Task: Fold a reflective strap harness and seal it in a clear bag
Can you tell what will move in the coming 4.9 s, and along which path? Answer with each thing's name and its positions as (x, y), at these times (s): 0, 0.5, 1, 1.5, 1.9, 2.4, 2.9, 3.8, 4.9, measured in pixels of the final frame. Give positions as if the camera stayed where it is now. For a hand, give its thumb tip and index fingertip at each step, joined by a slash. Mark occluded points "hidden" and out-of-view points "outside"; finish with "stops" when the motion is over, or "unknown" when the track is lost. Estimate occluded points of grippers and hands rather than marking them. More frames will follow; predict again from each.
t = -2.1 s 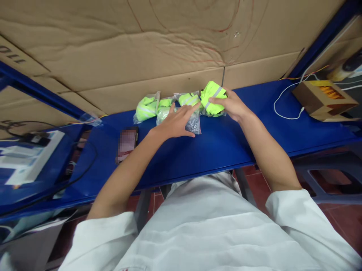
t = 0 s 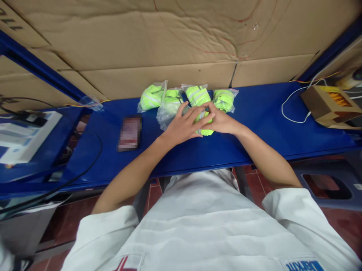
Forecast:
neon yellow reflective strap harness: (205, 124) (202, 119) (180, 118) (187, 138) (192, 137) (189, 135) (188, 138) (189, 141) (188, 143)
clear zip bag: (174, 118) (179, 118) (194, 125) (187, 132) (191, 131) (189, 129) (188, 131) (188, 134) (188, 137)
left hand: (200, 135)/(214, 115) (205, 135)/(202, 104) (212, 147)/(218, 122) (187, 109)/(180, 103) (181, 117)/(184, 117) (175, 110)/(178, 114) (178, 114)/(178, 116) (186, 120)/(184, 118) (186, 123)/(185, 122)
right hand: (199, 128)/(200, 111) (205, 125)/(196, 105) (194, 128)/(201, 120) (193, 120)/(193, 109) (200, 112)/(199, 104) (201, 111)/(206, 111) (196, 114)/(203, 114) (191, 117)/(197, 118) (187, 122)/(192, 122)

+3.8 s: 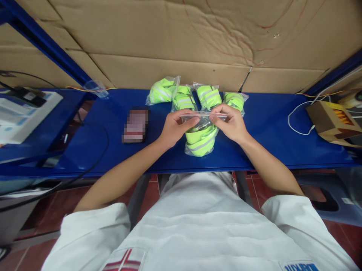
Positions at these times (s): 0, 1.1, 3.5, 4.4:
neon yellow reflective strap harness: (201, 140) (201, 142) (207, 137) (197, 116)
clear zip bag: (201, 133) (202, 136) (207, 131) (196, 106)
left hand: (201, 119)/(198, 116) (202, 122)/(199, 120) (146, 112)/(122, 85) (203, 130)/(201, 113)
right hand: (208, 117)/(212, 118) (205, 121)/(207, 122) (210, 114)/(212, 113) (201, 132)/(200, 107)

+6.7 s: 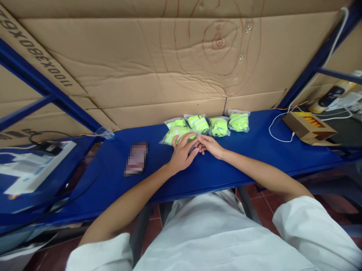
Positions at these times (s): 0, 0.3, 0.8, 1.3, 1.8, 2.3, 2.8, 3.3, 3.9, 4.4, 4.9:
neon yellow reflective strap harness: (177, 135) (176, 138) (173, 141) (175, 138) (181, 138) (180, 142) (184, 143) (192, 147) (196, 149) (197, 151) (199, 150)
clear zip bag: (178, 136) (179, 139) (177, 142) (178, 140) (183, 139) (183, 144) (187, 143) (194, 148) (197, 150) stops
left hand: (197, 147)/(200, 139) (196, 146)/(193, 144) (192, 145)/(193, 147) (192, 144)/(192, 145) (190, 142)/(191, 143) (187, 140)/(186, 142) (189, 156)/(190, 131) (194, 158)/(198, 135) (198, 158)/(202, 137) (198, 157)/(204, 139) (200, 158)/(205, 139)
right hand: (197, 136)/(196, 143) (194, 143)/(196, 145) (192, 146)/(196, 147) (193, 144)/(199, 146) (193, 142)/(199, 146) (195, 146)/(201, 149) (200, 139)/(205, 141) (196, 151)/(194, 142) (196, 153)/(196, 147) (198, 159)/(197, 151) (194, 154)/(196, 148)

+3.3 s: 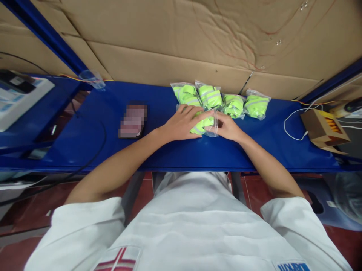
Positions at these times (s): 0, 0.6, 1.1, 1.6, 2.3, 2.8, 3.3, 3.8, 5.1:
neon yellow reflective strap harness: (201, 123) (205, 127) (206, 129) (208, 128) (222, 108) (269, 106) (267, 130) stops
clear zip bag: (205, 124) (207, 127) (207, 130) (206, 128) (202, 109) (164, 54) (155, 77) (153, 84) (153, 84)
neon yellow reflective strap harness: (187, 95) (187, 95) (187, 95) (187, 95) (187, 95) (187, 95) (187, 95) (192, 95) (190, 109)
clear zip bag: (186, 93) (186, 93) (186, 93) (186, 93) (186, 93) (186, 93) (186, 93) (192, 94) (194, 110)
left hand: (199, 135)/(211, 110) (203, 136)/(215, 115) (204, 135)/(217, 117) (206, 137)/(219, 117) (203, 120)/(206, 95) (162, 73)/(149, 59) (158, 81)/(141, 61) (191, 100)/(178, 78) (201, 127)/(199, 128)
right hand: (205, 128)/(203, 118) (204, 131)/(203, 124) (206, 137)/(204, 129) (203, 131)/(204, 126) (225, 106)/(221, 104) (271, 98)/(262, 100) (287, 122)/(300, 112) (225, 124)/(221, 115) (203, 125)/(205, 130)

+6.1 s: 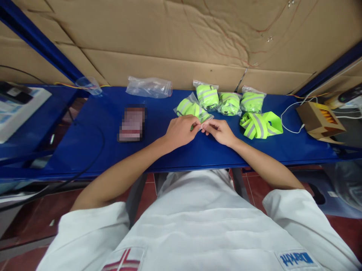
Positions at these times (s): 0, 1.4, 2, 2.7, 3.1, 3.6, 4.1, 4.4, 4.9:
neon yellow reflective strap harness: (189, 109) (201, 112) (204, 114) (224, 105) (249, 125) (253, 115) stops
clear zip bag: (192, 110) (206, 114) (203, 115) (193, 108) (158, 79) (168, 97) (168, 97) (168, 97) (190, 83)
neon yellow reflective strap harness: (208, 96) (208, 96) (208, 96) (208, 96) (208, 96) (213, 96) (219, 92) (224, 129) (216, 136)
clear zip bag: (206, 95) (206, 95) (206, 95) (206, 95) (206, 95) (212, 94) (224, 86) (229, 122) (220, 132)
left hand: (199, 126)/(198, 128) (198, 119)/(194, 101) (190, 106)/(190, 102) (186, 96)/(181, 95) (151, 73)/(137, 68) (204, 103)/(200, 96) (215, 98)/(210, 70) (206, 135)/(212, 113) (187, 105)/(190, 99)
right hand: (202, 125)/(201, 130) (207, 119)/(212, 122) (210, 120)/(219, 122) (233, 97)/(225, 99) (248, 123)/(251, 121) (276, 114)/(280, 106) (230, 116)/(228, 112) (237, 114)/(231, 113) (233, 122)/(229, 123)

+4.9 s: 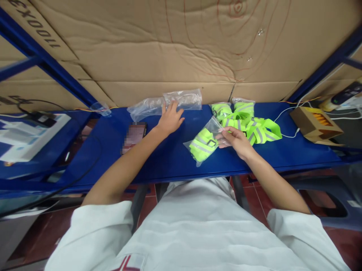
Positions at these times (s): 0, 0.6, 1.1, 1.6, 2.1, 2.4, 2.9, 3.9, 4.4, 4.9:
neon yellow reflective strap harness: (203, 145) (190, 118) (185, 122) (188, 124) (194, 128) (197, 123) (198, 123) (217, 119) (207, 128) (207, 131)
clear zip bag: (205, 141) (189, 119) (181, 124) (185, 128) (191, 129) (198, 121) (193, 125) (154, 95) (150, 99) (156, 103)
left hand: (183, 119)/(185, 113) (197, 130)/(194, 132) (196, 134)/(192, 140) (198, 138)/(193, 144) (188, 124)/(180, 111) (190, 128)/(185, 112) (188, 128)/(191, 117) (142, 93)/(134, 87) (160, 102)/(151, 94) (166, 111)/(162, 106)
right hand: (220, 131)/(220, 132) (197, 131)/(202, 132) (194, 138)/(197, 137) (201, 132)/(206, 135) (212, 117)/(213, 121) (216, 113)/(219, 116) (207, 125)/(208, 119) (225, 114)/(228, 114) (214, 126)/(213, 114) (208, 110)/(212, 104)

